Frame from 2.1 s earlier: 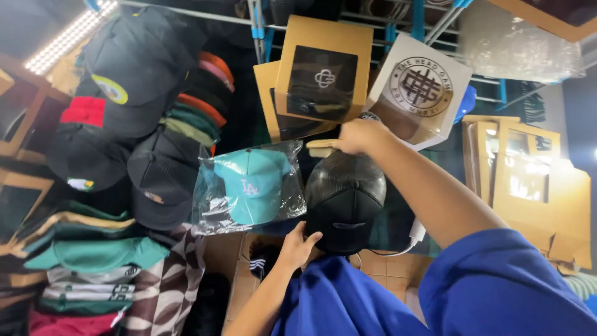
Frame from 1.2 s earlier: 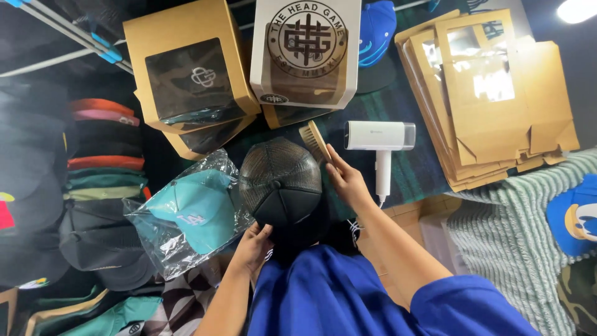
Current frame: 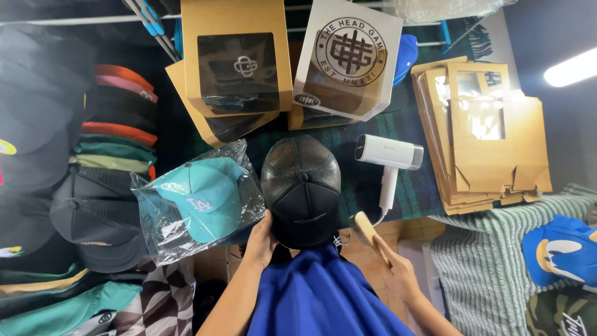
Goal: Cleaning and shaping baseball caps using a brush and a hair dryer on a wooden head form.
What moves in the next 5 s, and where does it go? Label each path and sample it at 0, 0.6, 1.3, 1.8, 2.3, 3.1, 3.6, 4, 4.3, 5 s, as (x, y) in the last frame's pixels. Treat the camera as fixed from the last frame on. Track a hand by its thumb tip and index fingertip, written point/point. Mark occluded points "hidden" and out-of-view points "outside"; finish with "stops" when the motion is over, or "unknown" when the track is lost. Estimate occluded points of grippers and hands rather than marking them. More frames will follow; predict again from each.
wooden brush: (367, 232) (324, 193) (262, 231) (349, 209) (332, 159) (351, 172) (322, 168) (299, 147) (299, 128) (298, 131)
left hand: (271, 210)/(283, 211) (287, 217)/(278, 216) (286, 223)/(282, 223) (290, 223)/(287, 219) (290, 221)/(285, 216) (283, 222)/(274, 204) (282, 223)/(279, 206) (288, 221)/(279, 212) (286, 222)/(278, 214) (283, 224)/(280, 211)
right hand: (379, 257)/(378, 237) (346, 211)/(350, 224) (273, 226)/(283, 228) (382, 212)/(360, 208) (345, 182)/(342, 163) (359, 203)/(365, 178) (344, 190)/(339, 168) (327, 160)/(315, 146) (316, 142)/(312, 136) (315, 135)/(307, 122)

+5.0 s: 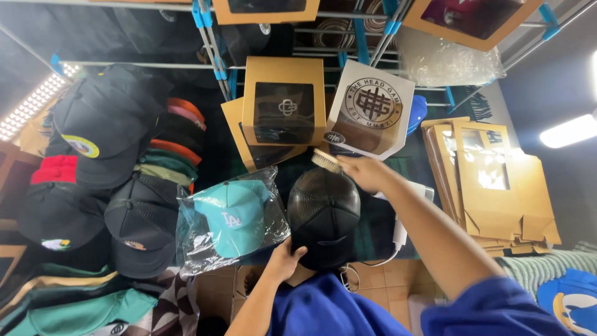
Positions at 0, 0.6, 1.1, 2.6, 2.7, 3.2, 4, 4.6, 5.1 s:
wooden brush: (328, 161) (365, 207) (325, 256) (350, 179) (364, 188) (364, 211) (364, 252) (362, 208) (362, 207)
left hand: (305, 247)/(302, 235) (311, 246)/(303, 241) (306, 254)/(307, 246) (298, 255)/(301, 242) (298, 256)/(301, 242) (292, 257)/(300, 243) (297, 251)/(302, 238) (299, 249)/(301, 235) (297, 240)/(280, 213)
right hand: (344, 165)/(336, 155) (366, 227)/(371, 209) (342, 272)/(333, 267) (359, 211)/(361, 188) (367, 220)/(373, 199) (357, 241)/(368, 223) (381, 273)/(371, 259) (367, 223)/(368, 236) (364, 235)/(358, 220)

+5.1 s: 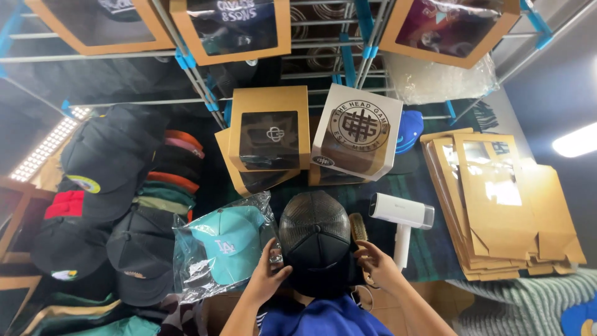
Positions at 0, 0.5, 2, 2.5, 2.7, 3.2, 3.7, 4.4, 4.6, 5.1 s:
black mesh trucker cap: (316, 241) (315, 242) (262, 219) (247, 210) (267, 210) (269, 189) (307, 197) (288, 206) (279, 203) (255, 214)
wooden brush: (358, 231) (358, 231) (359, 233) (354, 225) (325, 226) (298, 266) (341, 235) (368, 232) (358, 242) (358, 242)
left hand: (290, 267)/(274, 239) (304, 271)/(274, 234) (266, 269)/(270, 230) (247, 264)/(255, 221) (266, 267)/(271, 216) (275, 241)/(284, 207) (313, 237)/(309, 208) (282, 248)/(293, 214) (273, 250)/(285, 209) (251, 267)/(272, 228)
right hand: (362, 260)/(356, 243) (352, 260)/(350, 247) (361, 267)/(362, 237) (377, 255)/(373, 224) (345, 245)/(344, 218) (324, 279)/(307, 252) (350, 247)/(350, 222) (367, 246)/(364, 251) (384, 237)/(386, 232) (401, 234)/(406, 240)

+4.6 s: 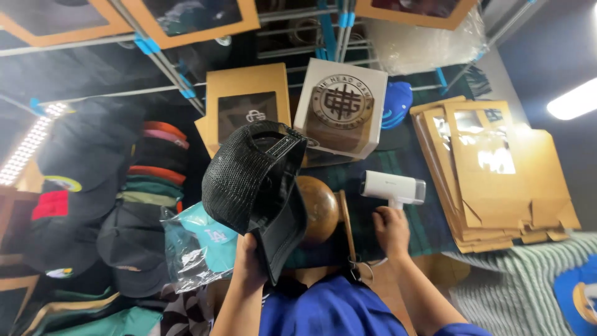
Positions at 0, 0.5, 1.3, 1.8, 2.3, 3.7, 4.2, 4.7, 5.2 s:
black mesh trucker cap: (255, 189) (229, 203) (295, 181) (302, 174) (257, 167) (282, 194) (283, 190) (300, 212) (298, 219)
white hair dryer: (394, 190) (397, 198) (365, 231) (365, 246) (336, 242) (391, 204) (395, 210) (389, 210) (387, 209)
left hand: (249, 237)/(264, 195) (227, 257)/(250, 215) (296, 231)/(300, 189) (305, 238)/(298, 194) (259, 239)/(268, 190) (285, 247)/(272, 203) (298, 231)/(233, 187) (315, 251)/(257, 223) (291, 258)/(259, 227)
right hand: (376, 215)/(377, 210) (393, 211)/(399, 216) (332, 257)/(337, 251) (334, 272)/(338, 272) (334, 272)/(340, 279) (369, 216)/(371, 224) (370, 220)/(381, 228) (366, 219)/(362, 219) (326, 202)/(323, 184)

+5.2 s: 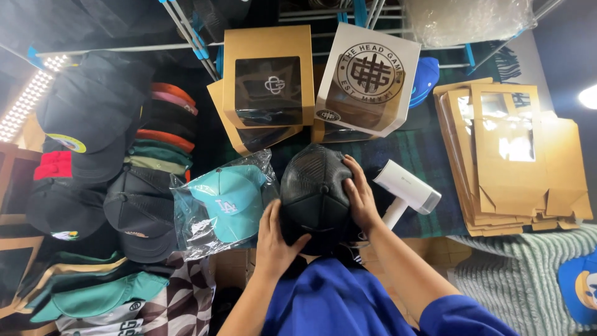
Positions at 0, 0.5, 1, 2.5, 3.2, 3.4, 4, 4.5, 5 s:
wooden brush: hidden hidden hidden (354, 164) (266, 191) (283, 153) (366, 186) (364, 225) (363, 199)
left hand: (307, 235)/(277, 202) (287, 214)/(273, 186) (298, 193)/(281, 171) (318, 230)/(275, 196) (317, 231)/(287, 212) (314, 232)/(291, 223) (316, 230)/(290, 222) (321, 227)/(293, 218) (303, 234)/(297, 224)
right hand: (348, 180)/(345, 161) (359, 175)/(349, 158) (354, 183)/(352, 165) (369, 194)/(371, 173) (284, 183)/(283, 183) (311, 157)/(296, 152) (370, 208)/(374, 191) (372, 255)/(373, 237) (357, 225)/(370, 214)

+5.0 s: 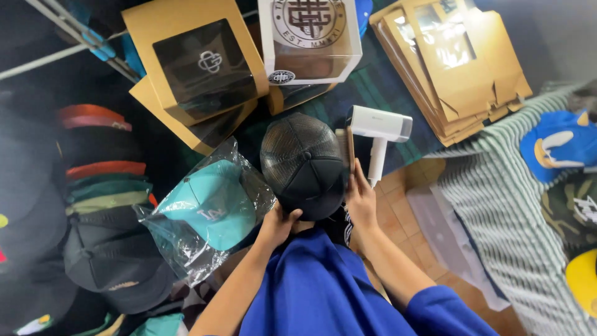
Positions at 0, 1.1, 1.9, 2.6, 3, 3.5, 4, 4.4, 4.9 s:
black mesh trucker cap: (304, 167) (304, 167) (308, 162) (327, 167) (371, 190) (319, 185) (318, 190) (328, 181) (286, 252)
wooden brush: (347, 149) (376, 166) (323, 122) (323, 122) (323, 122) (323, 122) hidden hidden hidden
left hand: (301, 207)/(290, 200) (294, 213)/(289, 221) (275, 170)/(259, 158) (292, 181)/(286, 175) (340, 210)/(334, 219) (280, 189)/(277, 189) (274, 183)/(284, 191) (256, 197)/(275, 200) (230, 317)/(251, 307)
right hand: (350, 176)/(358, 161) (391, 188)/(382, 192) (345, 148)/(322, 119) (362, 130)/(355, 130) (387, 136)/(382, 141) (339, 137)/(334, 136) (342, 150)/(339, 149) (354, 111)/(329, 121) (275, 177)/(260, 193)

